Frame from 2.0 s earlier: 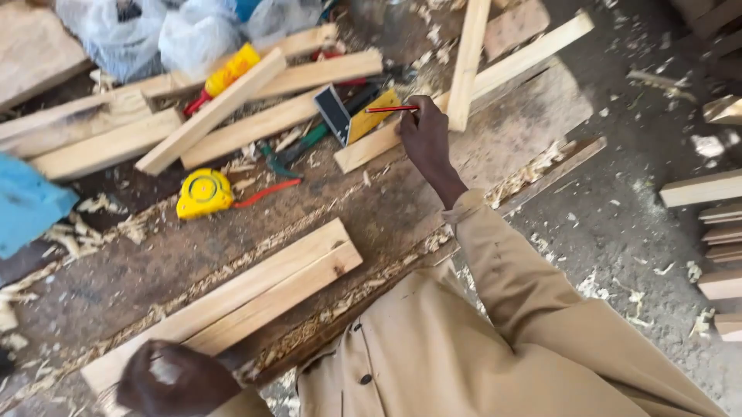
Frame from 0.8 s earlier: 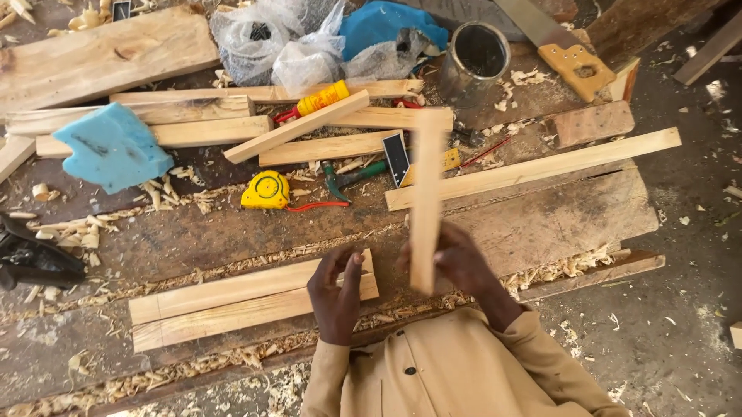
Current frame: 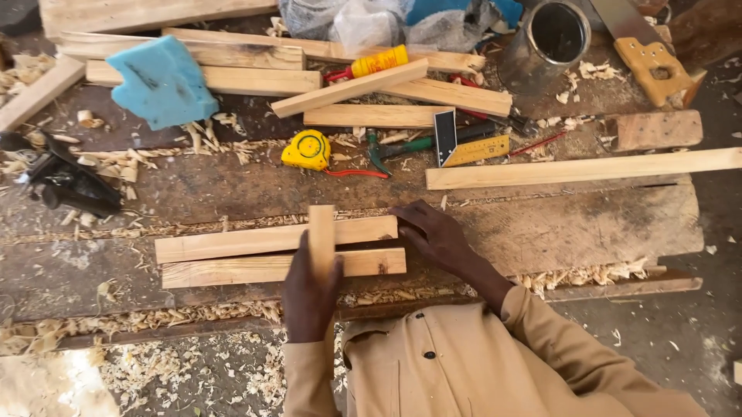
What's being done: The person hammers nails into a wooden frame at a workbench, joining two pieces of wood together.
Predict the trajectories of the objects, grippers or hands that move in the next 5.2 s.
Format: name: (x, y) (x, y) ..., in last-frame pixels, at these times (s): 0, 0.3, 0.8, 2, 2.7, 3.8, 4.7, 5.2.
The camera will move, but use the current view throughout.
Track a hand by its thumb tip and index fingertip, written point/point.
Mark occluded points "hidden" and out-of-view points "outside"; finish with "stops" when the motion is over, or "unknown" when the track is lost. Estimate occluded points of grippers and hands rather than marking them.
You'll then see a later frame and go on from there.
short wooden crosspiece: (321, 243) (361, 238) (371, 217) (399, 215) (405, 208) (435, 200) (408, 212) (404, 217)
long wooden rail: (276, 239) (275, 237) (298, 171) (310, 166) (308, 162) (305, 171) stops
long wooden rail: (278, 269) (278, 269) (278, 269) (278, 270) (262, 274) stops
small steel nail: hidden hidden hidden hidden hidden hidden (439, 183) (406, 203)
left hand: (342, 259)/(309, 231) (374, 254)/(345, 226) (373, 238)/(359, 208) (404, 215)/(386, 181) (412, 208)/(393, 180) (446, 180)/(441, 169) (431, 196)/(432, 197) (395, 197)/(395, 192)
right hand: (403, 227)/(389, 207) (394, 241)/(382, 208) (400, 212)/(407, 183) (405, 262)/(402, 245) (409, 205)/(411, 178) (536, 146)/(542, 147) (448, 179)/(444, 177) (433, 150)/(419, 132)

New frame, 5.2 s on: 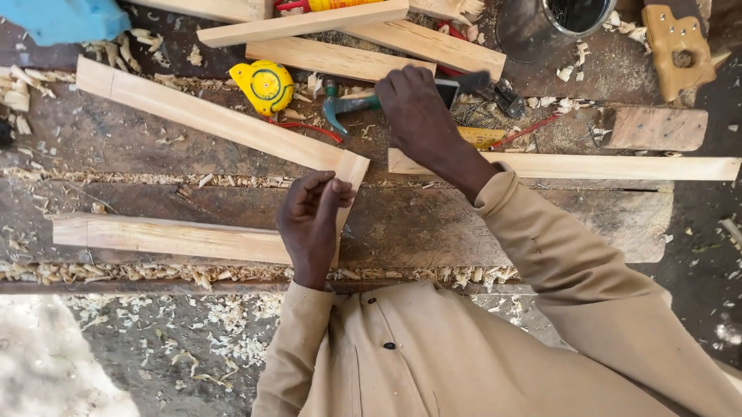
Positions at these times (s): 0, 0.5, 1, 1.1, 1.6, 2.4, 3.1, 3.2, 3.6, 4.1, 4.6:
green claw hammer: (371, 102) (416, 106) (435, 178) (447, 173) (421, 190) (403, 193) (439, 179) (438, 177) (427, 174) (421, 169) (423, 165)
short wooden crosspiece: (337, 214) (316, 246) (316, 251) (318, 252) (319, 249) (317, 248) (338, 225) (340, 226) (349, 210) (348, 219) (346, 219)
small steel nail: (347, 192) hidden hidden hidden hidden hidden (361, 163) stops
left hand: (334, 183)/(336, 177) (350, 167)/(356, 165) (353, 177)/(353, 180) (350, 175)/(347, 180) (354, 166)/(360, 164) (352, 166)/(362, 167) (370, 173)/(342, 158) (372, 173)/(342, 158) (372, 167)/(343, 152) stops
right hand: (399, 120)/(383, 97) (421, 134)/(426, 136) (447, 215)/(440, 180) (453, 218)/(448, 180) (443, 240)/(428, 194) (447, 237)/(435, 198) (466, 215)/(457, 179) (467, 210)/(455, 176) (461, 200)/(446, 171) (452, 195)/(438, 161) (452, 186)/(434, 154)

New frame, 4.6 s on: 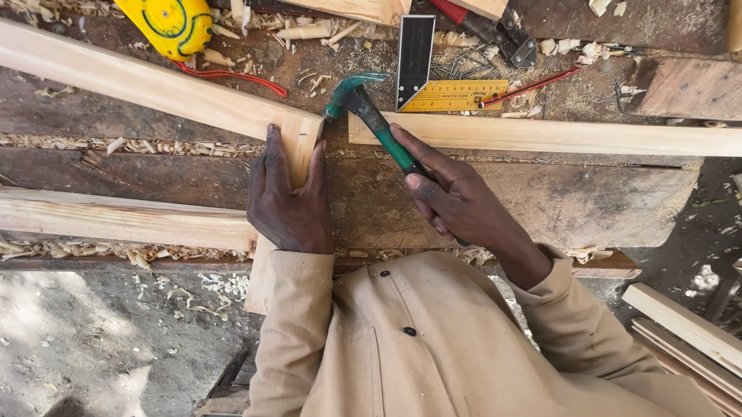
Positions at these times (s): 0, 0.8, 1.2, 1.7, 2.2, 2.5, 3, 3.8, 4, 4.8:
green claw hammer: (388, 137) (383, 140) (384, 151) (367, 180) (384, 153) (376, 135) (354, 183) (342, 174) (384, 172) (339, 182)
short wooden crosspiece: (282, 214) (279, 218) (280, 222) (265, 238) (272, 227) (277, 221) (263, 236) (267, 236) stops
left hand: (319, 139)/(272, 124) (318, 145)/(273, 126) (318, 146)/(274, 128) (315, 155)/(267, 137) (323, 149)/(274, 131) (324, 147)/(274, 128) (312, 152)/(265, 135) stops
right hand: (416, 178)/(397, 132) (411, 182)/(393, 137) (413, 204)/(397, 151) (395, 238)/(377, 185) (403, 191)/(381, 138) (406, 176)/(389, 124) (394, 245)/(368, 202) (379, 231)/(346, 193) (395, 251)/(382, 219) (370, 250)/(339, 213)

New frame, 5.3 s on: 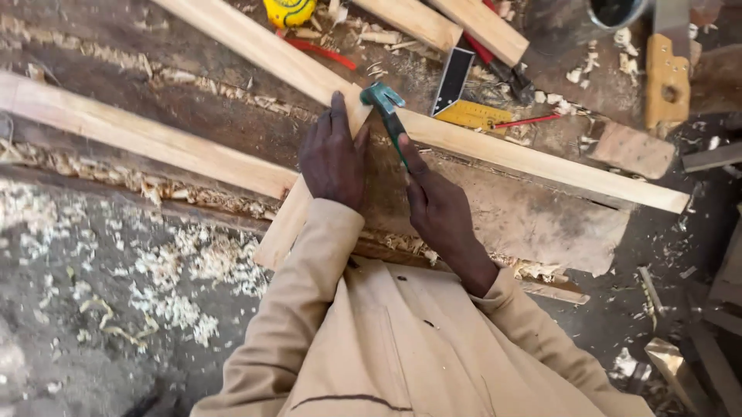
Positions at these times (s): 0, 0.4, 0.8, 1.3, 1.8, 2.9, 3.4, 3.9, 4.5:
green claw hammer: (395, 131) (474, 201) (473, 207) stops
short wooden crosspiece: (311, 183) (331, 147) (338, 133) (280, 148) (284, 139) (312, 105) (324, 110) (324, 119) (324, 124)
long wooden rail: (243, 37) (202, 16) (191, 31) outside outside stops
yellow tape measure: (289, 9) (289, 9) (289, 9) (289, 9) outside (475, 34) stops
left hand: (369, 121)/(337, 94) (366, 122)/(337, 105) (357, 71)/(334, 75) (205, 31)/outside (331, 19)/outside (287, 218)/(287, 156) (304, 215)/(302, 170) (308, 222)/(308, 185) (297, 218)/(305, 192)
right hand: (413, 179)/(404, 138) (468, 231)/(489, 210) (389, 211)/(405, 188) (300, 168)/(326, 121) (326, 162)/(323, 148) (322, 134)/(320, 139) (325, 162)/(322, 147) (303, 221)/(310, 184) (302, 219)/(311, 184)

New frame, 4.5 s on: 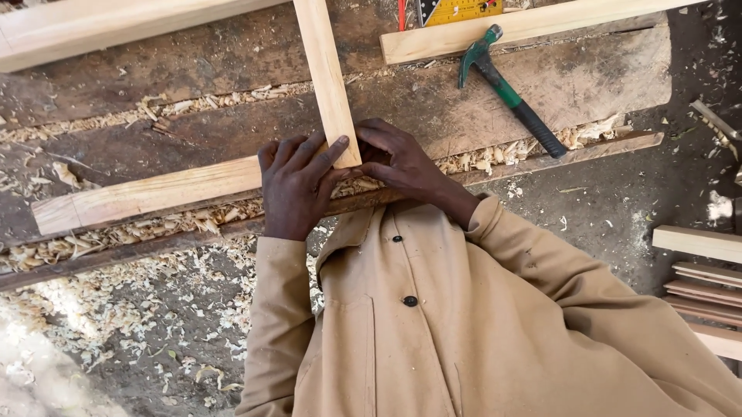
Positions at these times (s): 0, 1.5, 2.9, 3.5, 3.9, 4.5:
left hand: (349, 169)/(344, 139) (428, 44)/(437, 42) (483, 5)/(491, 1) outside outside outside
right hand: (354, 167)/(346, 130) outside outside outside outside outside

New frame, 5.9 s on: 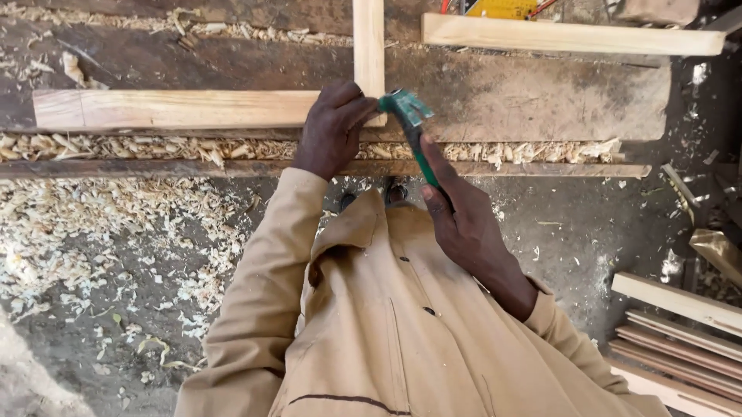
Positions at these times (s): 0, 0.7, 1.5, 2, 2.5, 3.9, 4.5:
green claw hammer: (417, 145) (445, 150) (452, 101) (452, 101) (452, 101) (424, 140) (416, 138)
short wooden crosspiece: (369, 41) (368, 66) (365, 74) (361, 62) (362, 63) (381, 81) (381, 78)
small steel nail: hidden (379, 109) (388, 104) (393, 101) (393, 101) hidden hidden
left hand: (366, 105)/(375, 107) (371, 100)/(375, 109) (407, 59)/(359, 83) (400, 51)/(352, 83) (393, 50)/(354, 78) (387, 52)/(357, 95) (378, 59)/(375, 59)
right hand: (430, 188)/(430, 139) (443, 198)/(461, 160) (386, 139)/(397, 83) (395, 112)/(399, 78) (397, 113)/(401, 79) (434, 177)/(434, 135) (428, 172)/(427, 131)

